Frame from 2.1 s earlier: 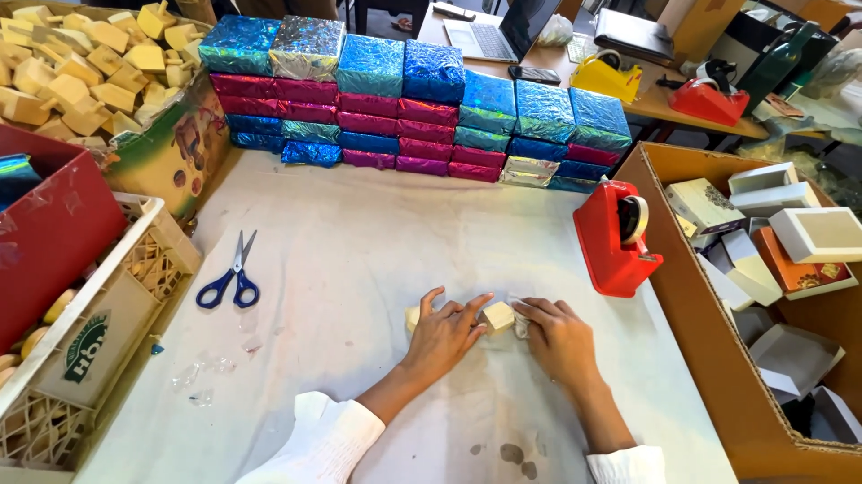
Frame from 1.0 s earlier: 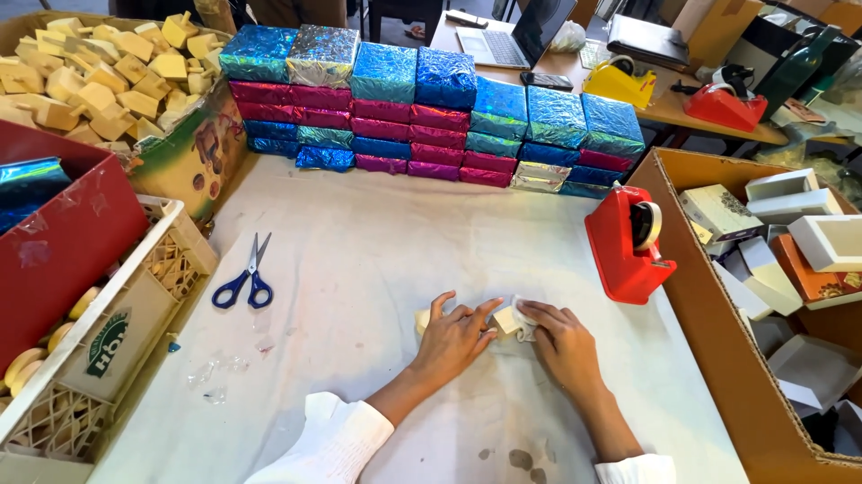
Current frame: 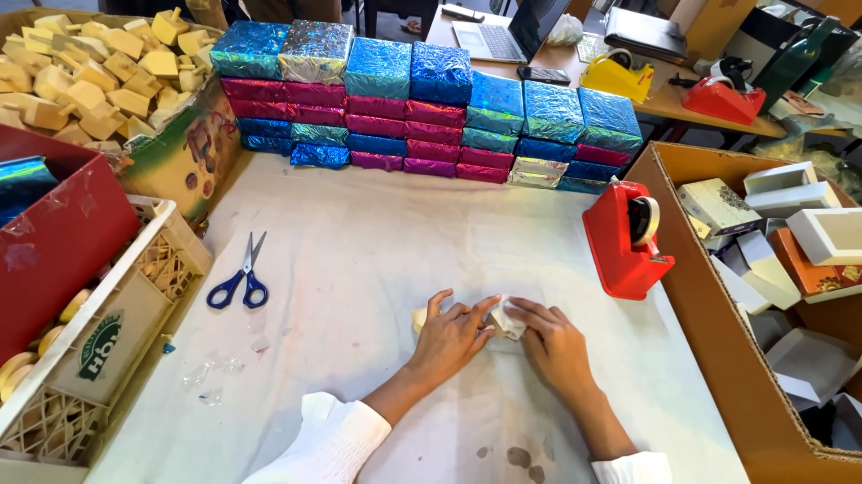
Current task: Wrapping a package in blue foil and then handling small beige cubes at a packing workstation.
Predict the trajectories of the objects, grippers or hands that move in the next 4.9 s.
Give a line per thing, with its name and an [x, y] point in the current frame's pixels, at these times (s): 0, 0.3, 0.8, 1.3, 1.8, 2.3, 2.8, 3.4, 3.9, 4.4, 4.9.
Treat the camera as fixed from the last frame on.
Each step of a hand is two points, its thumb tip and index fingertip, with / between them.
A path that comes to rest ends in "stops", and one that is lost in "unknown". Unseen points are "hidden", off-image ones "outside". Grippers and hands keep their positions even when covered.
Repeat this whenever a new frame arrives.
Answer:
right hand: [528, 332]/[507, 311] [521, 333]/[502, 311] [535, 324]/[516, 300] [538, 322]/[521, 299] [531, 328]/[511, 307] [528, 331]/[508, 309] [529, 329]/[514, 307] [537, 328]/[520, 308] [528, 330]/[510, 306] [516, 335]/[494, 312] [538, 323]/[519, 294]

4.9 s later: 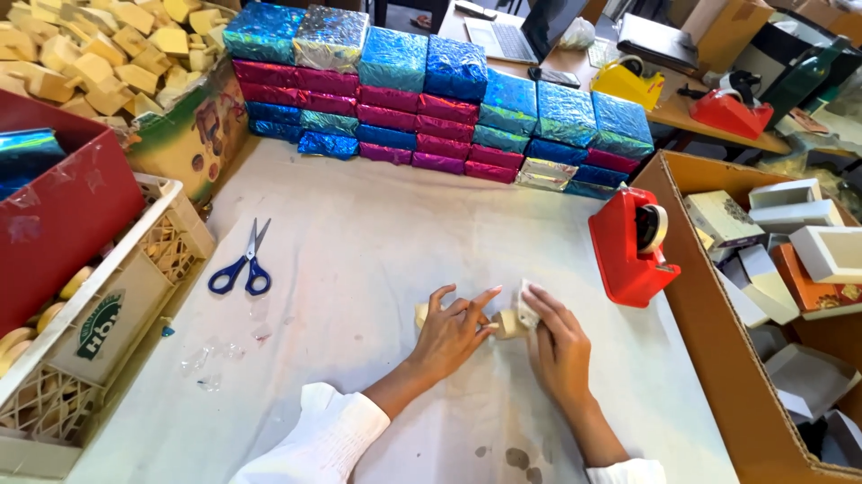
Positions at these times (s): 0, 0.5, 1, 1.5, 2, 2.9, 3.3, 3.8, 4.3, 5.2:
small crumpled white cloth: [528, 307] [533, 322] [529, 328] [524, 324] [528, 327] [507, 332] [535, 324] [526, 324] stops
right hand: [544, 325]/[526, 295] [545, 326]/[529, 306] [541, 327]/[524, 308] [536, 329]/[517, 310] [540, 328]/[524, 308] [531, 333]/[512, 311] [547, 326]/[532, 308] [539, 329]/[521, 307] [540, 328]/[522, 305] [534, 330]/[515, 309]

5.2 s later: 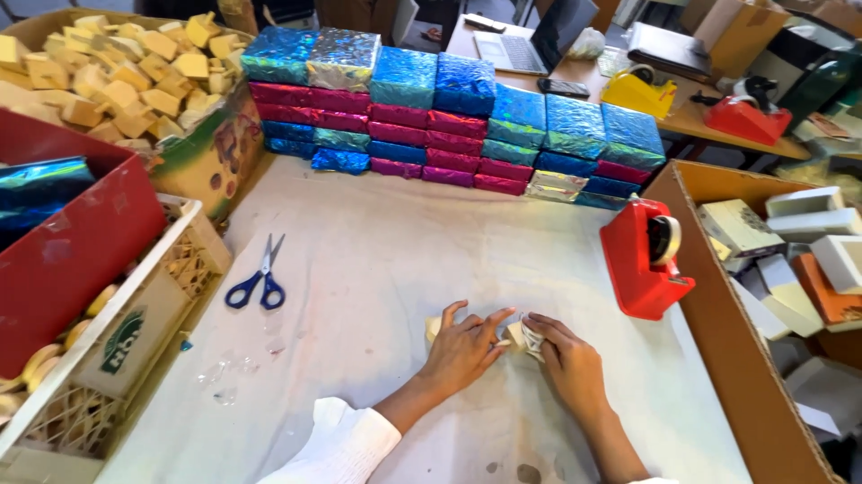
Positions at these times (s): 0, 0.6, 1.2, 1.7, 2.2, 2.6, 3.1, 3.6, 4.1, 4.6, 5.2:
small crumpled white cloth: [533, 340] [539, 336] [527, 338] [534, 336] [544, 338] [517, 344] stops
right hand: [545, 344]/[525, 322] [550, 341]/[531, 319] [547, 343]/[528, 320] [550, 342]/[534, 317] [558, 341]/[541, 318] [530, 350]/[511, 332] [536, 349]/[516, 328] stops

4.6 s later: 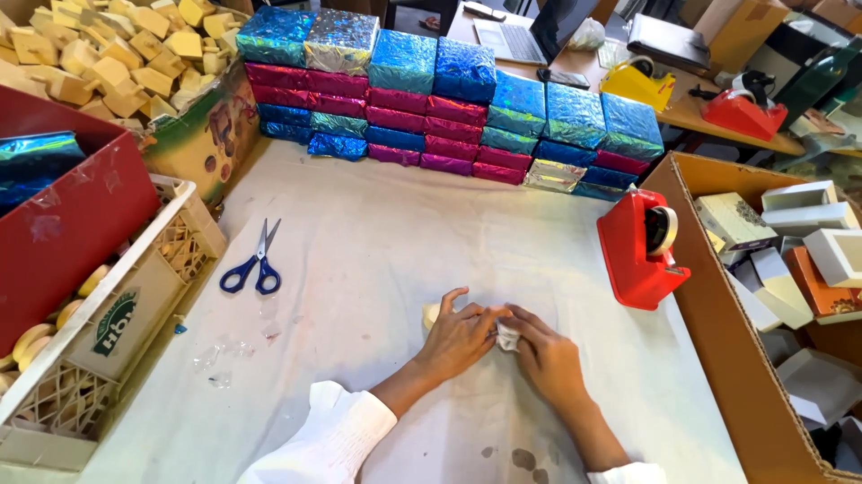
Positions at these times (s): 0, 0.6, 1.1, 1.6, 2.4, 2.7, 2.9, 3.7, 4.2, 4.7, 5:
small crumpled white cloth: [508, 335] [511, 330] [514, 330] [511, 328] [513, 332] [515, 328] [516, 327] [512, 313] [511, 322] [522, 328] [514, 327]
left hand: [500, 332]/[503, 309] [498, 336]/[507, 304] [500, 335]/[507, 304] [500, 334]/[507, 302] [501, 324]/[502, 302] [503, 322]/[499, 299] [502, 321]/[499, 296] [491, 311]/[486, 297] [490, 309]/[483, 298] [489, 310]/[484, 297] [496, 316]/[488, 301]
right hand: [530, 338]/[511, 315] [531, 334]/[514, 313] [535, 330]/[517, 308] [534, 330]/[517, 307] [504, 342]/[506, 309] [505, 341]/[509, 304] [507, 337]/[508, 305] [511, 331]/[514, 297] [519, 326]/[514, 303] [529, 335]/[521, 308] [526, 328]/[528, 297]

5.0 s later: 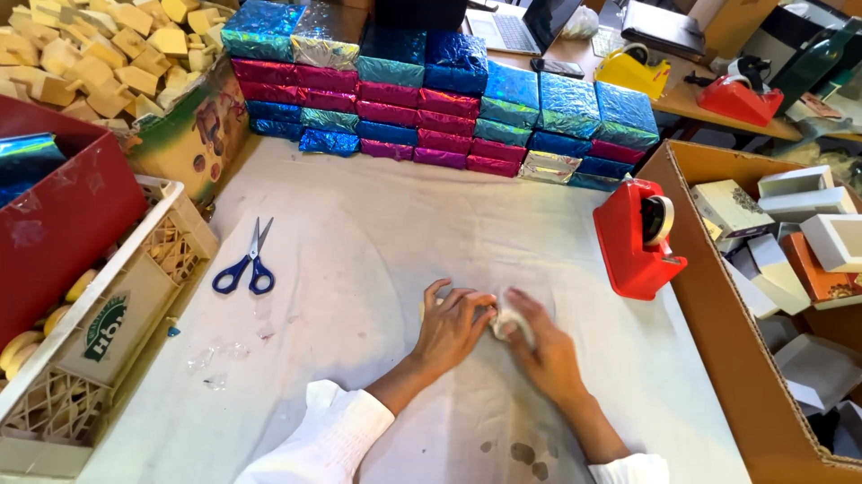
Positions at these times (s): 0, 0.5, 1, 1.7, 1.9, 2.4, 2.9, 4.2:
beige wooden cube top with peg: [500, 319] [503, 323] [506, 327] [510, 317] [524, 321] [504, 324] [507, 312] [525, 331]
small crumpled white cloth: [509, 321] [521, 337] [540, 324] [541, 319] [552, 319] [520, 326] [552, 313] [547, 313]
left hand: [491, 310]/[484, 296] [505, 340]/[507, 330] [512, 352]/[498, 293] [505, 332]/[492, 311] [511, 336]/[504, 328] [507, 340]/[499, 315] [497, 328]/[497, 295] [502, 333]/[499, 327]
right hand: [521, 322]/[523, 292] [505, 341]/[507, 315] [524, 324]/[529, 313] [531, 313]/[531, 312] [557, 299]/[548, 307] [499, 337]/[513, 299] [539, 306]/[538, 300] [548, 305]/[534, 315]

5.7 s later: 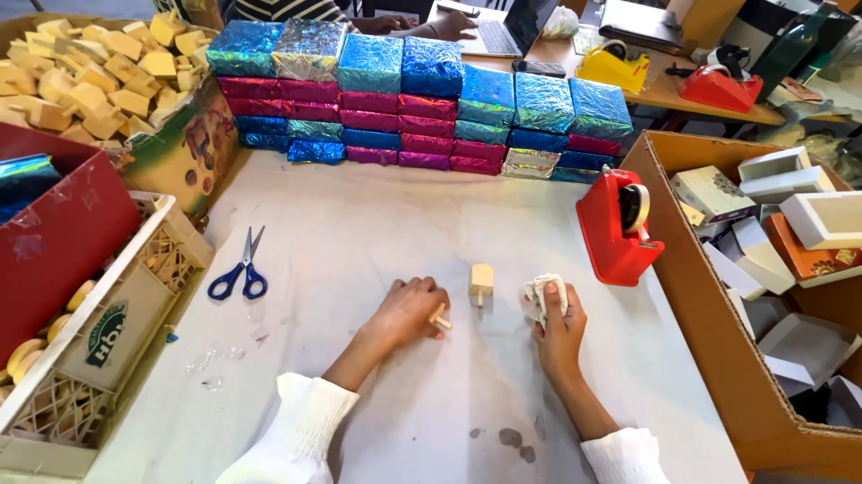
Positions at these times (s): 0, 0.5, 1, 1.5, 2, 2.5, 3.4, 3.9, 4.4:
beige wooden cube top with peg: [426, 313] [494, 316] stops
small crumpled white cloth: [543, 296] [541, 297] [539, 296] [498, 307] [498, 311] [503, 306] [497, 313] [492, 313] [502, 305]
left hand: [438, 342]/[443, 299] [504, 331]/[507, 311] [483, 317]/[468, 303] [480, 328]/[475, 323] stops
right hand: [553, 284]/[540, 288] [551, 284]/[537, 286] [549, 283]/[536, 285] [513, 301]/[507, 291] [505, 309]/[509, 290] [500, 314]/[495, 300] [501, 312]/[499, 299] [493, 314]/[490, 301] [504, 305]/[501, 293]

